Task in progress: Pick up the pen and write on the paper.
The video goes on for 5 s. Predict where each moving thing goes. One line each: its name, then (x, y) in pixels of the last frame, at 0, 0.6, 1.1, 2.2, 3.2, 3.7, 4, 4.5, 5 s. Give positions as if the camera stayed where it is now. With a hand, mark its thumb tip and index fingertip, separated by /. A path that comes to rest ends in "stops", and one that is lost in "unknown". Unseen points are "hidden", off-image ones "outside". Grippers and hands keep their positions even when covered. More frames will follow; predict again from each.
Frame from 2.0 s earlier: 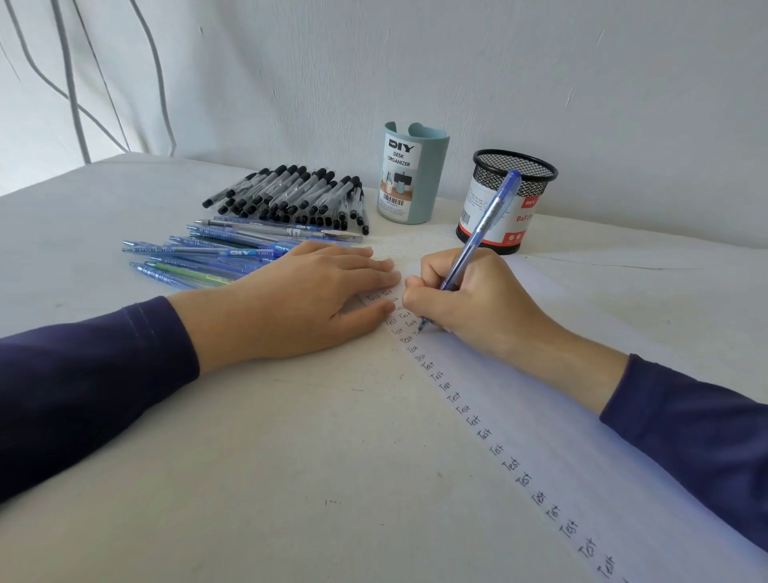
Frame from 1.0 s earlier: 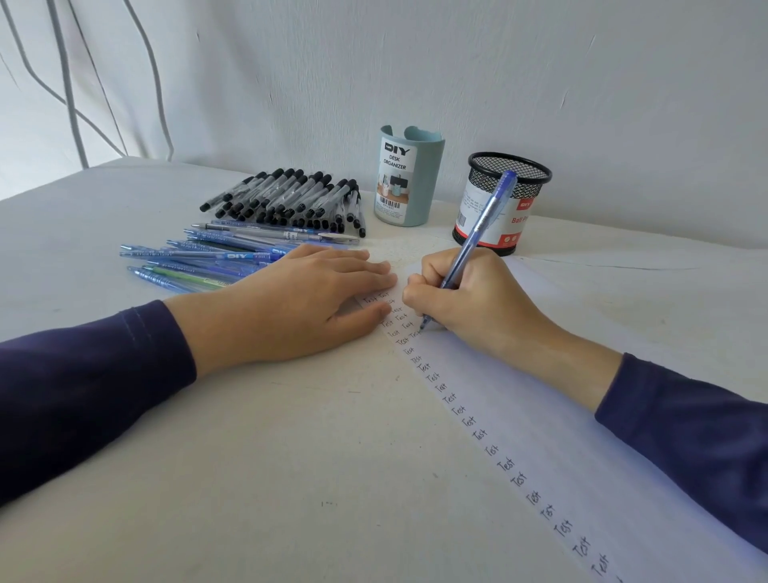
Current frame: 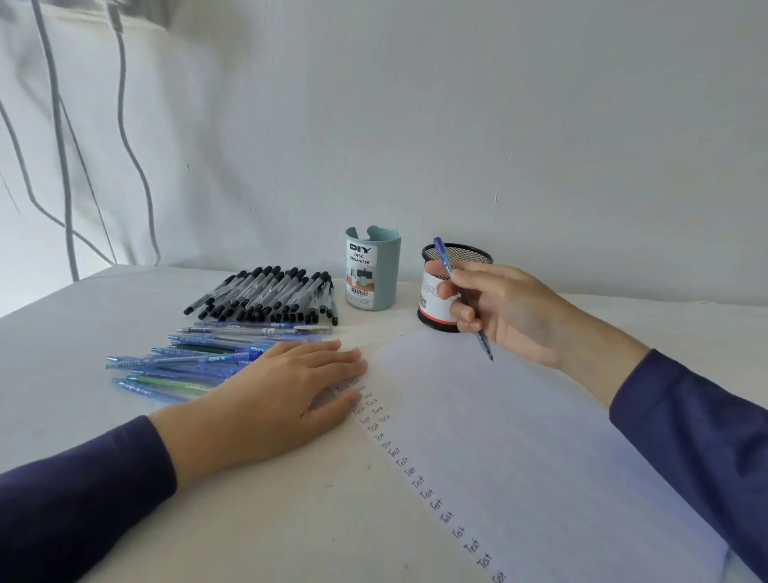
blue retractable pen: (463, 298) (522, 265) (501, 313) hidden (506, 322) stops
blue retractable pen: hidden hidden hidden hidden hidden (334, 370) (450, 307) (481, 334) (422, 343)
left hand: (358, 396)/(377, 356) (360, 397)/(381, 355) (360, 397)/(381, 356) (358, 394)/(378, 354) (349, 363)/(347, 360) (320, 327)/(326, 315) (356, 373)/(347, 355) (356, 391)/(363, 366) (355, 391)/(360, 370)
right hand: (450, 276)/(424, 274) (513, 265)/(516, 261) (515, 338)/(487, 321) (477, 302)/(489, 305) (432, 344)/(442, 344) (374, 392)/(374, 378) (464, 262)/(459, 267) (482, 244)/(427, 278) (404, 303)/(363, 363)

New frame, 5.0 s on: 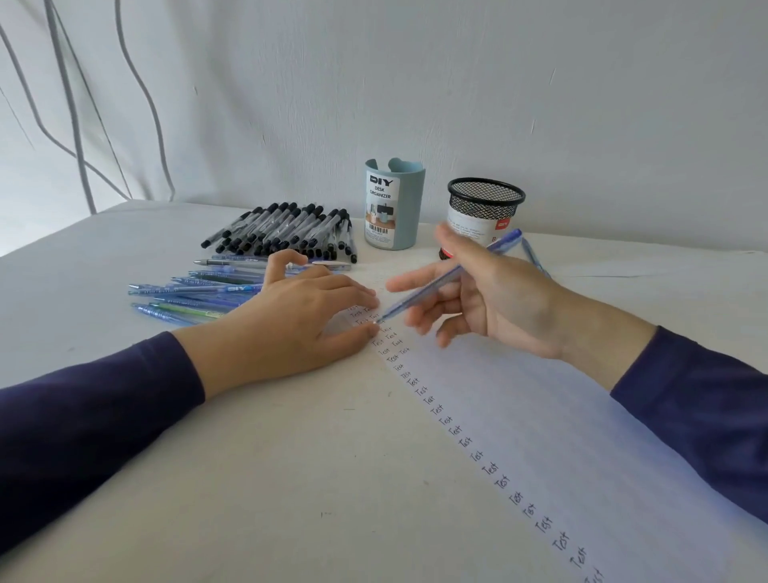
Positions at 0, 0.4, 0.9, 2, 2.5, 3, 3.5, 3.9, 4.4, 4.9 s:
blue retractable pen: (450, 276) (468, 283) (460, 288) (460, 290) (461, 290) (463, 286) (490, 272) (500, 230) (516, 212) (594, 220)
right hand: (433, 233)/(387, 296) (399, 277)/(420, 323) (401, 302)/(430, 337) (399, 305)/(428, 337) (401, 306)/(432, 334) (404, 306)/(434, 332) (429, 259)/(438, 310) (499, 188)/(477, 202) (525, 172)/(504, 181) (577, 217)/(580, 217)

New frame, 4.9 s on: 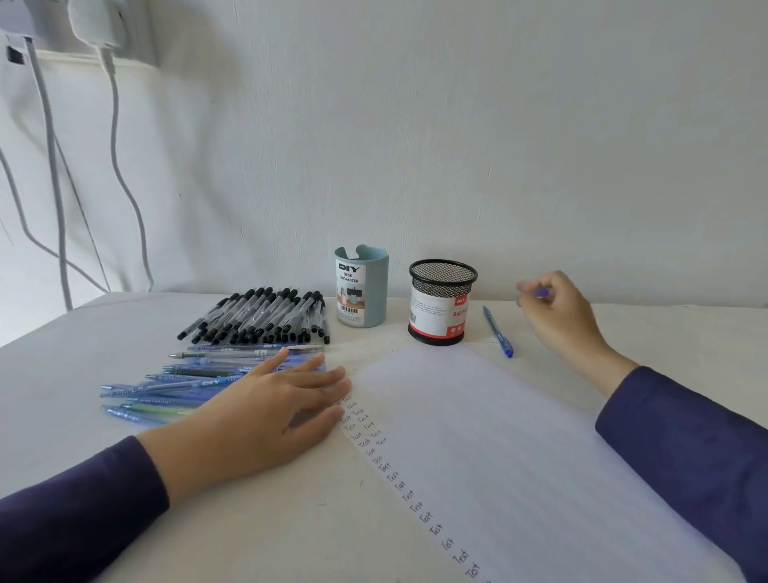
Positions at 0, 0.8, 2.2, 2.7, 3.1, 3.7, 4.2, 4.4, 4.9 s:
blue retractable pen: (536, 295) hidden (499, 342) stops
clear pen with light blue end: hidden hidden (368, 377) (397, 367) (422, 359) (462, 347) (432, 375) stops
translucent light blue pen cap: hidden (307, 367) (382, 402) (407, 367) (402, 386) stops
left hand: (338, 408)/(361, 378) (285, 348)/(289, 338) (300, 366)/(308, 357) (332, 398)/(332, 378) (329, 399)/(331, 380) (327, 400)/(340, 379) stops
right hand: (523, 291)/(525, 291) (462, 299)/(464, 289) (385, 393)/(372, 389) (412, 367)/(396, 363) (443, 351)/(445, 345) (404, 348)/(391, 360) (372, 393)/(414, 417) (373, 394)/(412, 417) (372, 397)/(406, 418)

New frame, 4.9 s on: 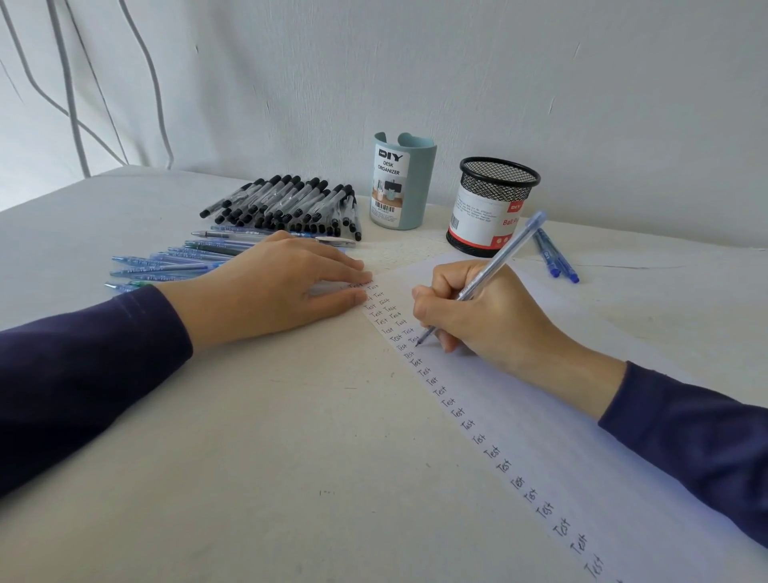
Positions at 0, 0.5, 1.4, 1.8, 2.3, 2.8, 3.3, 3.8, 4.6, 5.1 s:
clear pen with light blue end: (480, 279) (480, 278) (488, 272) (486, 232) (520, 263) (492, 278) (503, 218) (538, 240) (585, 256) (559, 245)
translucent light blue pen cap: (440, 289) (440, 289) (440, 289) (440, 289) (440, 289) (441, 291) (476, 168) (542, 180) (604, 281) hidden
right hand: (412, 292)/(445, 319) (414, 299)/(446, 323) (419, 287)/(451, 315) (505, 197)/(482, 183) (508, 266)/(487, 271) (490, 273)/(457, 267) (497, 210)/(467, 206) (525, 144)/(507, 222) (568, 245)/(573, 261) (541, 245)/(555, 245)

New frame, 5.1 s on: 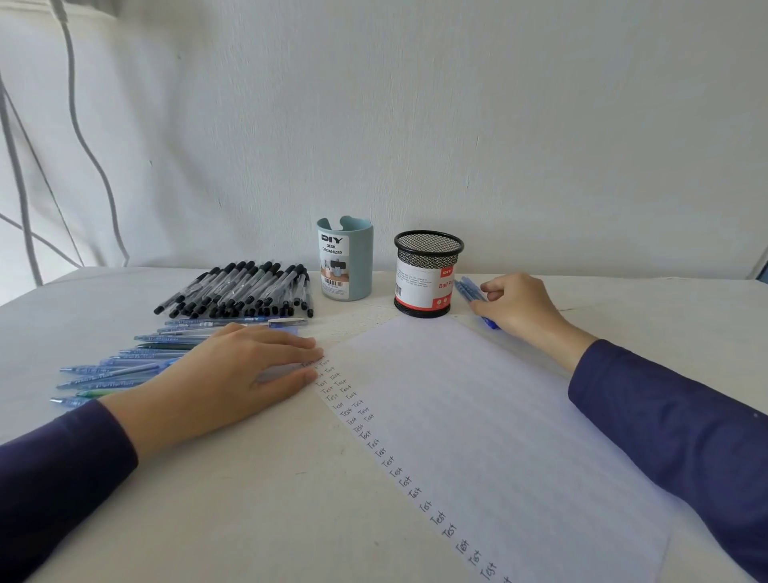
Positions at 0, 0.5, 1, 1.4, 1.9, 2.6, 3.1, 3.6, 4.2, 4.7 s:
blue retractable pen: hidden hidden hidden hidden (327, 378) (441, 313) (435, 319) (442, 342) (414, 346) (414, 346)
left hand: (311, 367)/(328, 350) (293, 337)/(301, 329) (261, 323)/(267, 321) (250, 334)/(257, 334) (329, 355)/(338, 343) (321, 373)/(330, 367) (328, 385)/(333, 366) stops
right hand: (477, 301)/(490, 298) (478, 302)/(481, 320) (469, 273)/(477, 289) (421, 330)/(440, 337) (384, 342)/(391, 344) (439, 237)/(403, 266) (400, 269)/(358, 292) (347, 379)/(384, 383) (347, 382)/(383, 399) (351, 389)/(389, 398)

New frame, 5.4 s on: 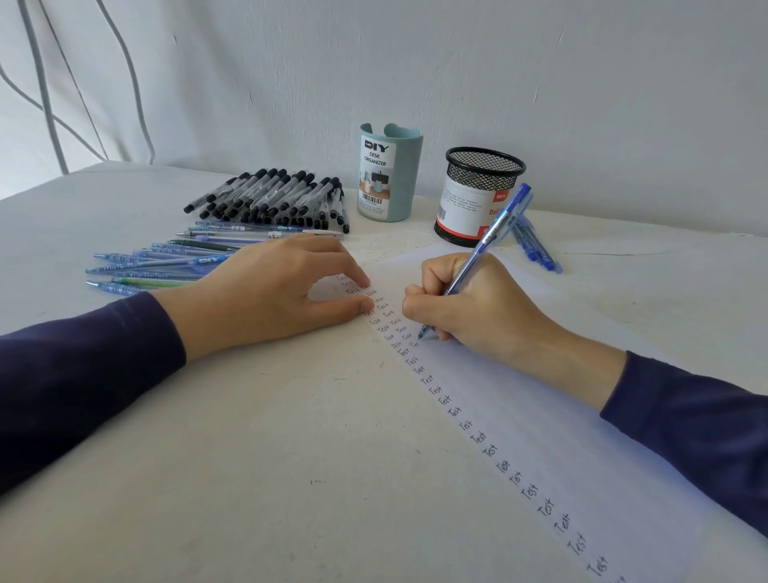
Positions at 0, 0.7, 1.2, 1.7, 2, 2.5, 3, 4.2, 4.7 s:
blue retractable pen: (524, 240) (524, 240) (524, 240) (524, 240) (524, 240) (524, 240) (517, 235) (539, 231) (548, 231)
blue retractable pen: (536, 246) (536, 246) (536, 246) (536, 246) (536, 246) (536, 246) (530, 234) (550, 233) (560, 234)
clear pen with light blue end: (541, 244) (541, 244) (541, 244) (541, 244) (541, 244) (539, 238) (537, 233) (556, 234) (568, 234)
blue retractable pen: (474, 261) (479, 247) (481, 235) (515, 170) (613, 178) (553, 234) (544, 233) (560, 230) (573, 225)
white and silver pen: (242, 236) (242, 236) (242, 236) (242, 236) (242, 236) hidden hidden (359, 284) (363, 283)
left hand: (372, 298)/(373, 283) (371, 297)/(374, 283) (374, 296)/(374, 283) (376, 295)/(376, 282) (379, 287)/(376, 279) (276, 213)/(292, 213) (271, 222)/(289, 220) (357, 274)/(372, 276) (329, 252)/(344, 249)
right hand: (398, 298)/(436, 313) (415, 240)/(441, 279) (464, 199)/(436, 197) (514, 149)/(489, 145) (611, 173)/(607, 170) (544, 235)/(538, 239) (528, 238)/(526, 220) (540, 246)/(535, 240) (414, 282)/(414, 272)

